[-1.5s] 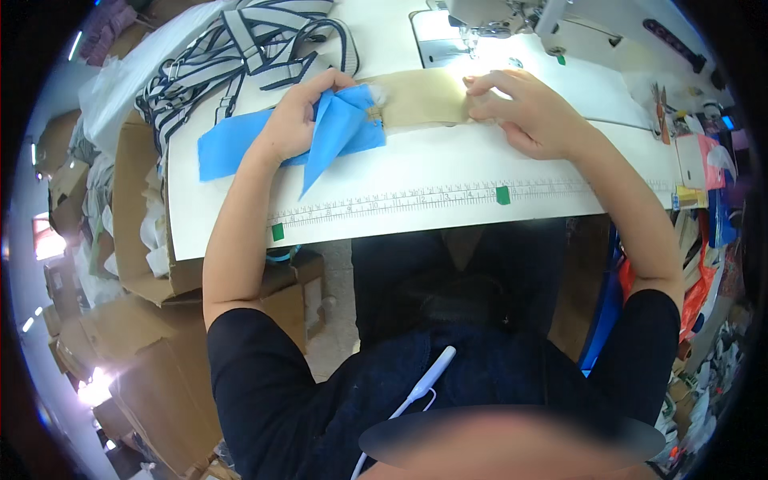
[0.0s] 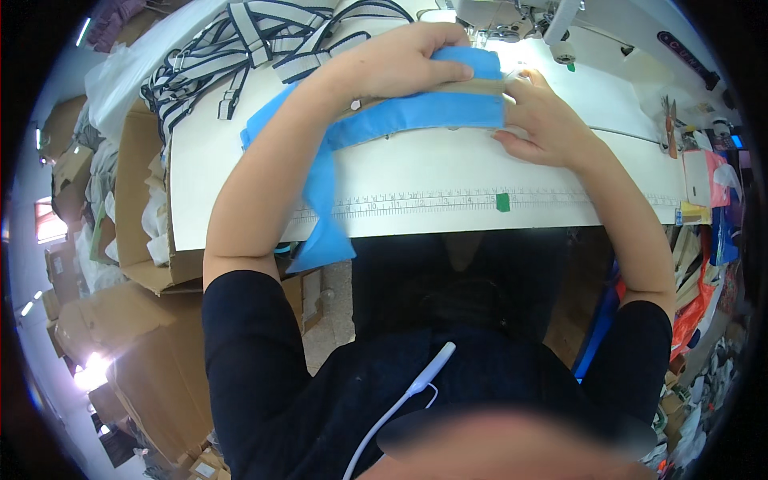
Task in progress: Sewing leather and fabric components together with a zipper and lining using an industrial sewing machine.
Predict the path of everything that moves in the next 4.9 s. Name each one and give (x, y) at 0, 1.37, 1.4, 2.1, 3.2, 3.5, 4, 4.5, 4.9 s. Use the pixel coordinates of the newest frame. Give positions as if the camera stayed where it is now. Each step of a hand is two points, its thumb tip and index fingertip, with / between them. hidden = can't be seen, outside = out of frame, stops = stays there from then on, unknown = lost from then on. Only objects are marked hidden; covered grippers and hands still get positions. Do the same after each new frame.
tan leather zipper bag piece with blue lining and striped strap: (390, 110) (390, 122) (389, 123) (389, 120) (385, 121) (388, 134) (378, 124) (381, 120) (384, 116)
left hand: (469, 75)/(460, 62) (468, 81)/(453, 71) (467, 84)/(451, 73) (471, 83)/(453, 67) (459, 86)/(437, 73) (435, 91)/(436, 82) (442, 80)/(439, 74) (455, 82)/(449, 75) (467, 93)/(449, 75)
right hand: (502, 129)/(484, 119) (500, 130)/(491, 122) (500, 131)/(492, 122) (507, 141)/(497, 133) (520, 144)/(493, 132) (514, 140)/(496, 133) (514, 141)/(498, 130) (517, 142)/(496, 131) (526, 130)/(509, 125)

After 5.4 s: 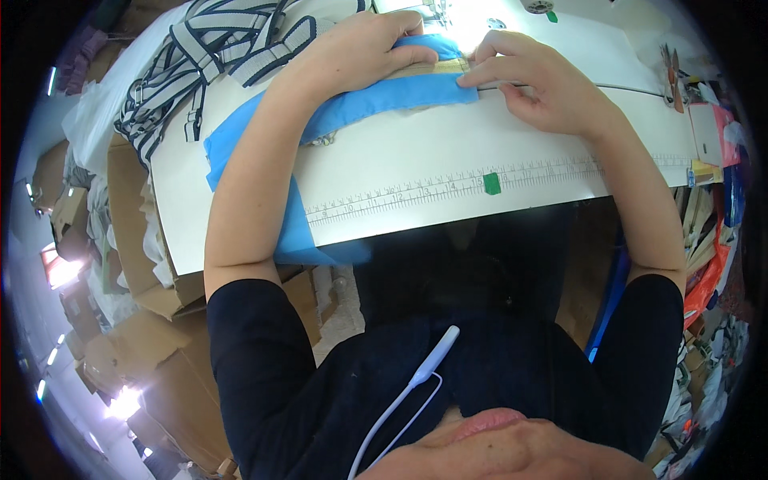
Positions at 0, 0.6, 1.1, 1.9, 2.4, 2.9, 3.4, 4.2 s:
tan leather zipper bag piece with blue lining and striped strap: (348, 106) (348, 105) (348, 103) (355, 106) (351, 108) (349, 110) (357, 105) (298, 90)
left hand: (438, 61)/(414, 43) (432, 56)/(403, 44) (426, 54)/(398, 37) (440, 59)/(414, 33) (443, 64)/(407, 46) (428, 49)/(412, 47) (431, 51)/(414, 42) (436, 91)/(447, 72)
right hand: (505, 82)/(470, 81) (506, 80)/(470, 83) (505, 99)/(464, 82) (505, 85)/(472, 88) (500, 92)/(473, 87) (497, 100)/(474, 93) (506, 96)/(476, 93) (499, 90)/(472, 89)

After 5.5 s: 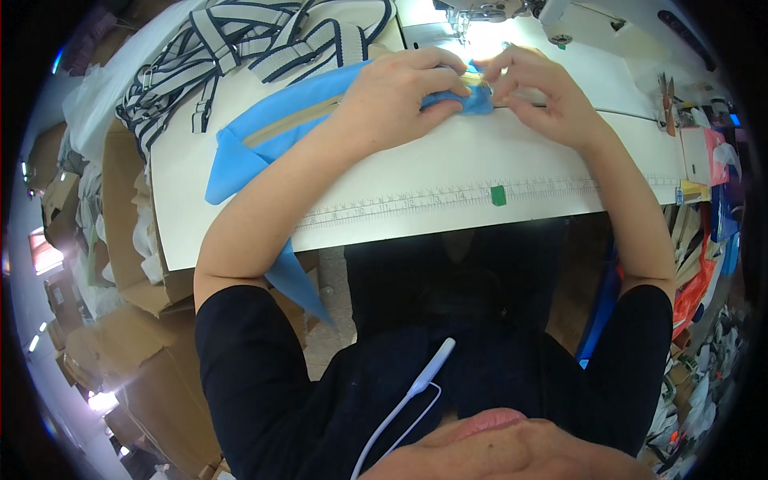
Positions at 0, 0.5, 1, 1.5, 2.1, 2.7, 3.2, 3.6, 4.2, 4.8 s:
tan leather zipper bag piece with blue lining and striped strap: (326, 106) (328, 105) (332, 102) (334, 99) (336, 93) (290, 139) (301, 135) (360, 111) (324, 107) (333, 109)
left hand: (452, 104)/(462, 94) (449, 100)/(462, 94) outside (161, 264)/(164, 250) (288, 276)/(284, 260) (125, 251)/(130, 224) (179, 141)/(207, 107) (473, 67)/(462, 55) (451, 74)/(453, 66) (457, 93)/(462, 76)
right hand: (506, 105)/(504, 104) (482, 102)/(489, 98) (493, 100)/(497, 93) (498, 87)/(502, 84) (496, 84)/(502, 80) (486, 86)/(491, 82) (480, 95)/(490, 89) (484, 98)/(487, 92) (480, 106)/(488, 98) (483, 109)/(492, 101)

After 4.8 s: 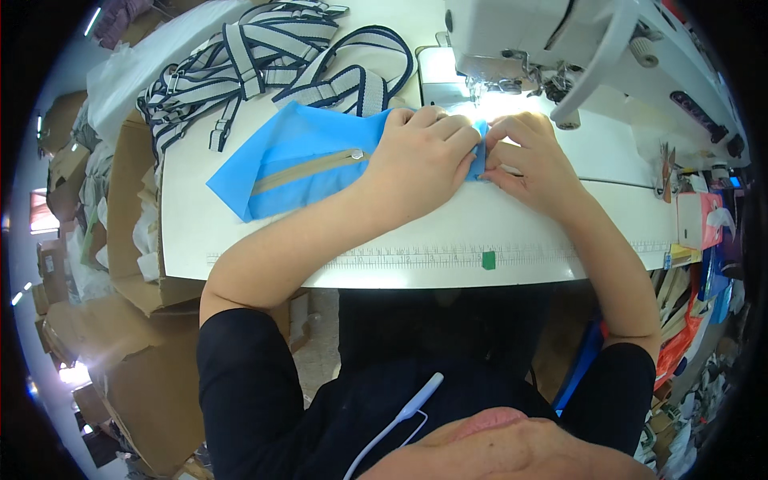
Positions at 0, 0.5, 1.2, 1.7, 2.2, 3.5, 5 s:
tan leather zipper bag piece with blue lining and striped strap: (346, 156) (347, 158) (348, 157) (345, 158) (347, 138) stops
left hand: (463, 155)/(471, 140) (463, 155)/(470, 143) (466, 156)/(477, 140) (465, 167)/(472, 145) (471, 149)/(474, 130) (471, 143)/(472, 123) (470, 139)/(471, 129)
right hand: (485, 173)/(495, 166) (486, 179)/(495, 170) (486, 179)/(496, 171) (488, 176)/(495, 170) (487, 157)/(492, 152) (501, 147)/(493, 136) (530, 148)/(497, 140)

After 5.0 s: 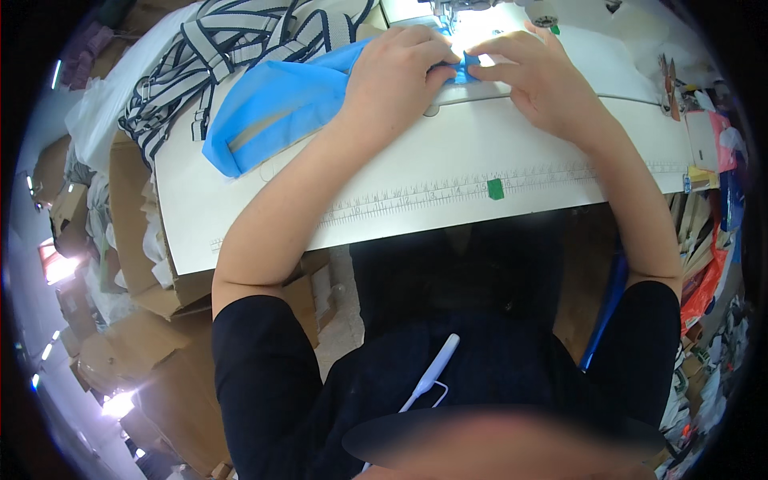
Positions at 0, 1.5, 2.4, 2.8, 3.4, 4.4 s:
tan leather zipper bag piece with blue lining and striped strap: (318, 96) (319, 89) (309, 84) (310, 81) (299, 68) (293, 70)
left hand: (450, 70)/(450, 60) (446, 61)/(445, 54) (441, 48)/(437, 36) (439, 48)/(434, 40) (429, 47)/(425, 29) (405, 37)/(390, 13)
right hand: (519, 72)/(480, 68) (511, 84)/(474, 70) (512, 60)/(470, 54) (517, 59)/(472, 52) (515, 57)/(469, 39) (508, 52)/(484, 43)

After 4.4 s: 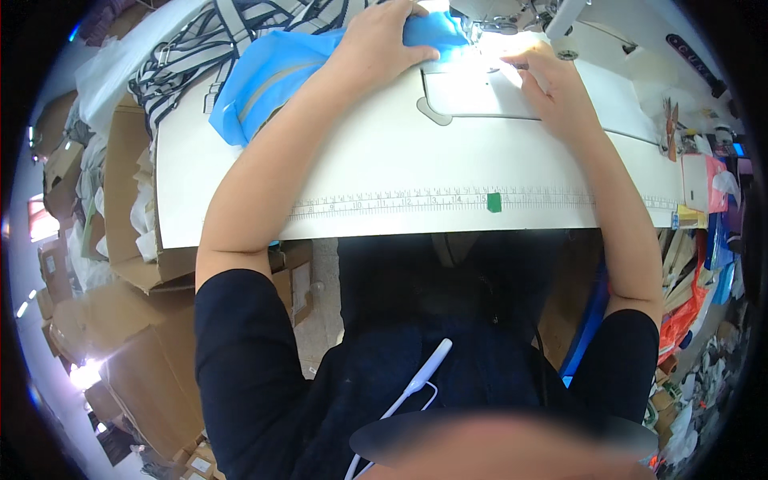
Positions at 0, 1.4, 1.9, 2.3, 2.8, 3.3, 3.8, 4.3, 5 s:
tan leather zipper bag piece with blue lining and striped strap: (314, 58) (323, 104) (365, 199) (334, 223) (163, 320) (92, 357) (147, 311) (303, 272) (250, 308)
left hand: (429, 44)/(418, 19) (421, 102)/(418, 107) (254, 126)/(216, 90) (304, 151)/(268, 109) unknown
right hand: (524, 74)/(503, 61) (500, 117)/(513, 103) (450, 273)/(451, 276) (386, 333)/(372, 315) (240, 281)/(126, 114) (118, 359)/(81, 317) (191, 393)/(178, 268) (266, 324)/(197, 232) (183, 444)/(154, 380)

